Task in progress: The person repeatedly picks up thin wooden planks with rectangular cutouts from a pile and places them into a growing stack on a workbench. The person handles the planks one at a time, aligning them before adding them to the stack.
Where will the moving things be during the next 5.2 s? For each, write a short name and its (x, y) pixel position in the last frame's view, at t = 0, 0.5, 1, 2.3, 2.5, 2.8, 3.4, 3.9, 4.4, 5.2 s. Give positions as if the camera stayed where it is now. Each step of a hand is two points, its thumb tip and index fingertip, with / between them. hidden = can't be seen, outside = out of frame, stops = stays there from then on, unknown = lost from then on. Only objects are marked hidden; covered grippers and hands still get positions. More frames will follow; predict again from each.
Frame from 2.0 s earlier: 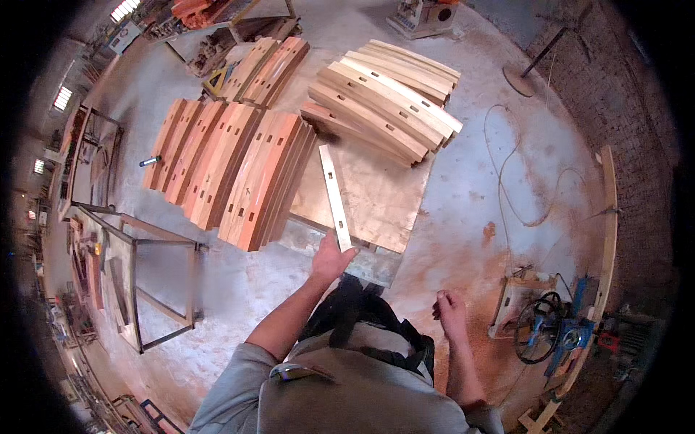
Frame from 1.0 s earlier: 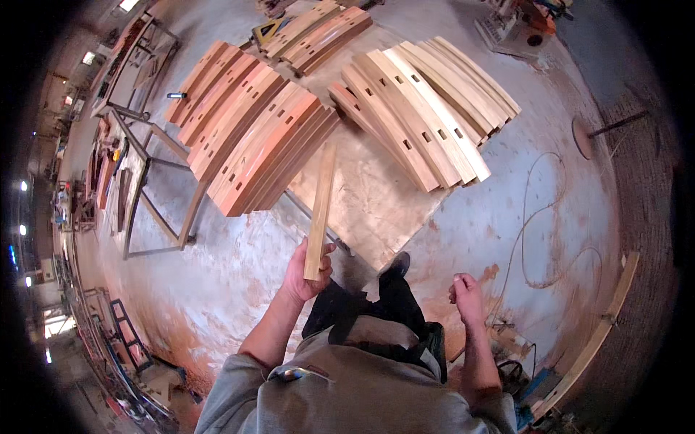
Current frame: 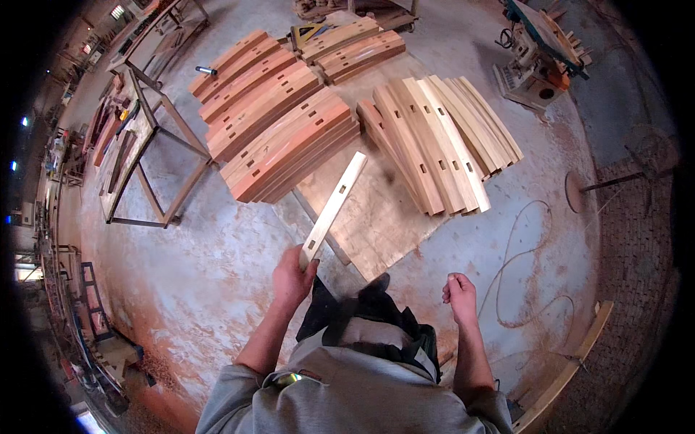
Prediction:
pale cream slotted plank: (333, 208) (331, 210) (329, 199) (321, 197) (324, 196) (323, 192) (295, 174) (240, 154) (231, 153) (249, 139)
left hand: (315, 263)/(304, 247) (299, 258)/(294, 241) (304, 240)/(300, 223) (305, 238)/(299, 222) (308, 237)/(302, 222) (310, 234)/(304, 220) (292, 241)/(286, 224) (255, 204)/(261, 196) (254, 196)/(257, 182) (268, 185)/(258, 172)
right hand: (450, 276)/(446, 279) (448, 279)/(443, 281) (461, 263)/(456, 264) (466, 209)/(458, 216) (465, 211)/(460, 214) (463, 221)/(459, 223) (470, 222)/(453, 223) (470, 216)/(447, 216) (469, 217)/(449, 215) (461, 217)/(442, 218)

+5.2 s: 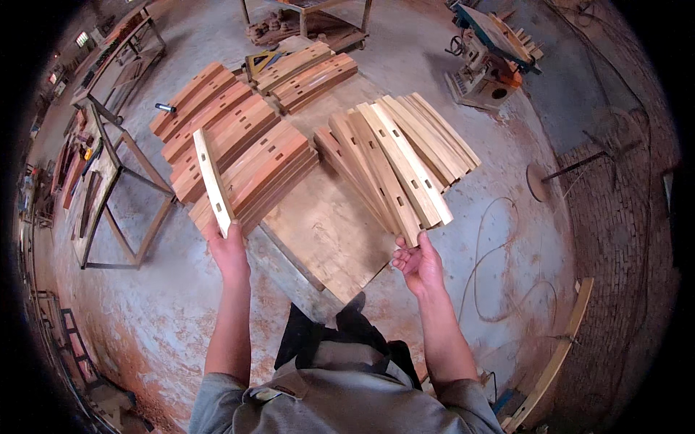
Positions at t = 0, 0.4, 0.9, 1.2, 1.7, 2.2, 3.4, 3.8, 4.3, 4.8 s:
tan-brown slotted plank: (387, 178) (384, 181) (369, 188) (331, 204) (307, 205) (211, 187) (204, 189) stops
yellowish slotted plank: (401, 164) (401, 164) (401, 164) (401, 164) (401, 164) (401, 164) (399, 162) (382, 164) (292, 206) (210, 240)
light cream slotted plank: (414, 161) (414, 161) (414, 161) (414, 161) (414, 161) (414, 161) (411, 161) (397, 160) (350, 214) (331, 194)
left hand: (235, 223)/(224, 211) (223, 225)/(213, 219) (303, 264)/(291, 238) (361, 258)/(346, 224) (312, 251)/(325, 233) (223, 228)/(205, 207) (221, 212)/(201, 194) (345, 241)/(332, 216) (311, 254)/(310, 233) (238, 275)/(232, 256)
right hand: (425, 232)/(406, 234) (420, 233)/(403, 235) (410, 262)/(382, 261) (366, 291)/(376, 266) (346, 311)/(348, 286) (410, 274)/(410, 261) (416, 217)/(440, 196) (400, 240)/(420, 221) (384, 258)/(367, 264) (357, 244)/(347, 245)

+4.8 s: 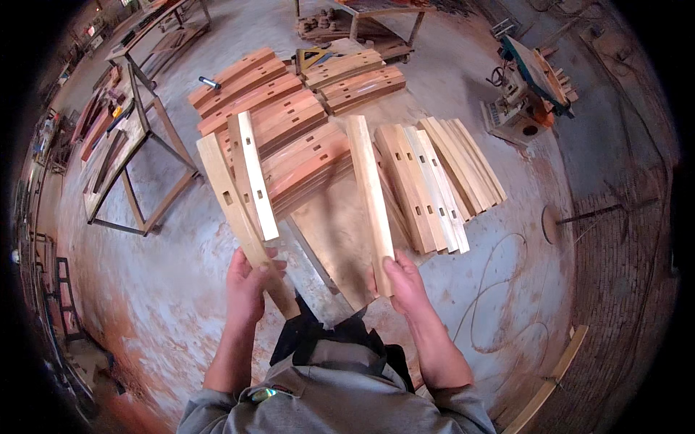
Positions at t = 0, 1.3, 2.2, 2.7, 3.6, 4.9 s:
yellowish slotted plank: (244, 226) (231, 223) (324, 179) (281, 162) stops
light cream slotted plank: (372, 204) (269, 170) stops
left hand: (266, 266)/(262, 245) (243, 250)/(256, 230) (265, 242)/(242, 218) (276, 248)/(254, 217) (260, 265)/(249, 235) (420, 226)/(408, 217)
right hand: (387, 256)/(376, 255) (308, 277)/(307, 251) (332, 244)/(331, 235) (294, 215)/(298, 197) (347, 234)/(342, 231) (449, 310)/(443, 310)

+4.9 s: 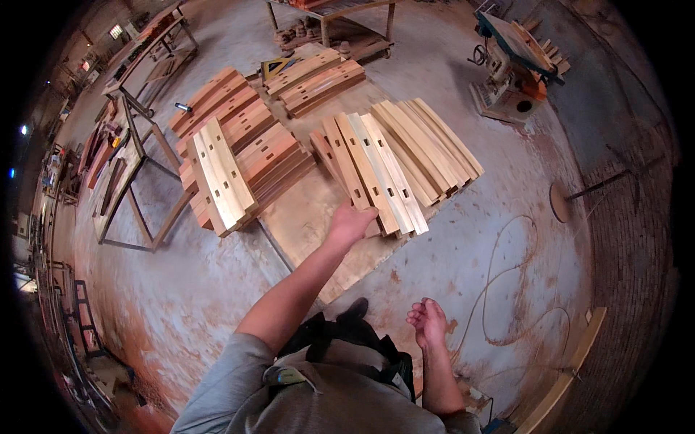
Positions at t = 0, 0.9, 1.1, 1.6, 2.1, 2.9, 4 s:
light brown slotted plank: (350, 176) (259, 184) (209, 184) (193, 190) stops
honey-coloured slotted plank: (368, 171) (368, 171) (368, 171) (368, 171) (368, 171) (365, 172) (238, 155)
left hand: (376, 211)/(366, 204) (250, 214)/(281, 213) (207, 212)/(234, 206) (204, 213)/(211, 210) (204, 211)/(198, 215) (384, 197)/(360, 189) (249, 163)/(235, 170)
right hand: (430, 301)/(423, 301) (411, 287)/(406, 289) (405, 286)/(400, 289) (413, 282)/(408, 285) (431, 262)/(427, 265) (439, 245)/(437, 241) (443, 233)/(443, 228)

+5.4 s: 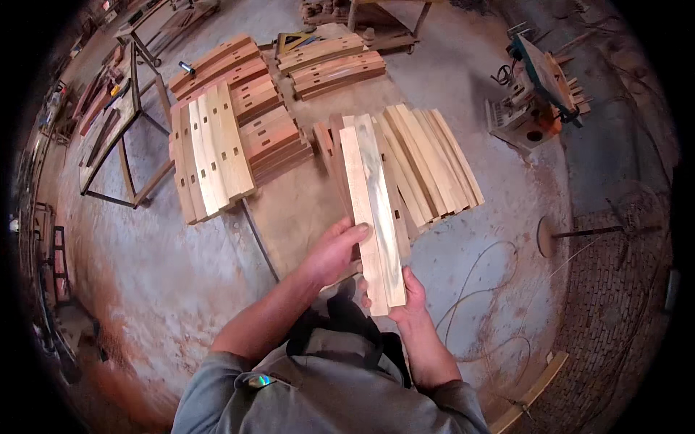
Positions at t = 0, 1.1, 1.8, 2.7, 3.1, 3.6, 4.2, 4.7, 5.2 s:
grey-streaked pale slotted plank: (381, 209) (316, 227) (293, 242) (280, 230) (264, 205) stops
whitish slotted plank: (363, 219) (353, 225) (321, 242) (290, 233) (273, 209) (268, 214) stops
dark brown slotted plank: (338, 152) (338, 152) (338, 152) (338, 152) (338, 152) (349, 180) (332, 199) (296, 220) (286, 229)
left hand: (366, 228)/(375, 223) (318, 236)/(322, 229) (294, 233)/(304, 236) (284, 246)/(268, 222) (269, 222)/(258, 195) (356, 233)/(346, 215) (329, 247)/(337, 238) (286, 273)/(307, 267) (260, 282)/(255, 266)
right hand: (412, 264)/(371, 254) (369, 265)/(355, 257) (328, 278)/(331, 263) (294, 285)/(296, 274) (372, 262)/(370, 258) (381, 249)/(369, 247) (373, 253)/(362, 253) (379, 249)/(363, 249) (383, 248)/(368, 247)

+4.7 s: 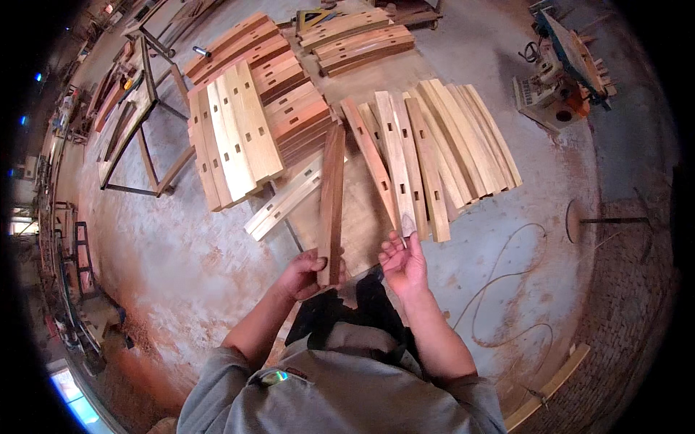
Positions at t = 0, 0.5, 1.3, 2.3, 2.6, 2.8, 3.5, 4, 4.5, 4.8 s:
dark brown slotted plank: (331, 204) (319, 213) (313, 202) (304, 207) stops
pink-streaked slotted plank: (396, 164) (396, 164) (393, 162) (362, 186) (357, 196) (348, 207) (325, 220) (322, 211) stops
left hand: (320, 260)/(341, 252) (290, 267)/(285, 251) (276, 246)/(273, 233) (377, 219)/(372, 192) (359, 220)/(365, 198) (344, 222)/(358, 202) (320, 245)/(310, 246) (312, 234)/(303, 222) stops
right hand: (416, 233)/(400, 233) (421, 232)/(405, 230) (414, 226)/(399, 229) (378, 275)/(376, 261) (370, 288)/(379, 263) (384, 281)/(387, 260) (396, 275)/(396, 263) (400, 271)/(398, 261) (393, 272)/(392, 262) (399, 272)/(397, 262)

